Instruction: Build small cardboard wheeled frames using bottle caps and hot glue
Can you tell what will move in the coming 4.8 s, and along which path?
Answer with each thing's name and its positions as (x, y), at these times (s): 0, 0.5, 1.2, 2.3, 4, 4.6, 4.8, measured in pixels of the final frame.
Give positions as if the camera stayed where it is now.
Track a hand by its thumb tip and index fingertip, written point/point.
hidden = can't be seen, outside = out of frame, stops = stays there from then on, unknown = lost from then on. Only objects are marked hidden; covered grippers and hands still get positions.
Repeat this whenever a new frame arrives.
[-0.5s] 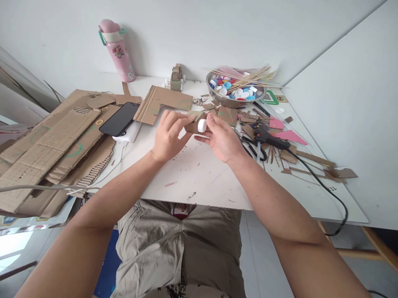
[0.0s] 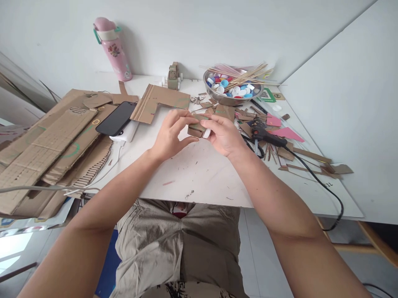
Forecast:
black hot glue gun: (264, 134) (264, 134) (264, 134) (264, 134) (226, 128) (209, 132) (209, 132)
cardboard frame with white bottle-cap wheels: (197, 131) (196, 132) (192, 135) stops
folded cardboard strip with green marking: (197, 127) (197, 129) (192, 133) (191, 130) (193, 129) (186, 129) (186, 129)
left hand: (197, 138)/(197, 122) (200, 143)/(200, 124) (196, 143)/(192, 130) (191, 144)/(188, 128) stops
right hand: (194, 121)/(190, 119) (193, 125)/(194, 123) (187, 132)/(190, 128) (191, 130)/(185, 131) (213, 132)/(221, 143) (196, 139)/(202, 142) (195, 138)/(202, 142)

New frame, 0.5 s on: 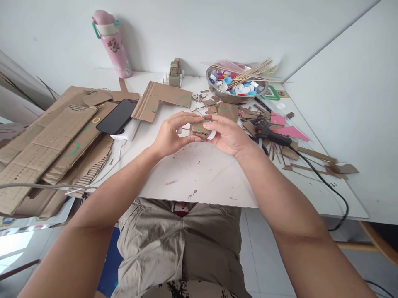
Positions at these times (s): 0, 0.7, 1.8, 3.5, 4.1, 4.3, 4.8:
black hot glue gun: (268, 133) (268, 133) (268, 133) (230, 126) (212, 131) stops
folded cardboard strip with green marking: (200, 127) (194, 132) (193, 128) (195, 127) (188, 127) stops
left hand: (203, 143)/(203, 122) (199, 142)/(194, 129) (193, 142)/(190, 126) (191, 142)/(191, 127) (195, 142)/(191, 128) stops
right hand: (196, 124)/(197, 121) (189, 131)/(192, 127) (193, 129)/(187, 129) (218, 131)/(224, 143) (199, 138)/(205, 141) stops

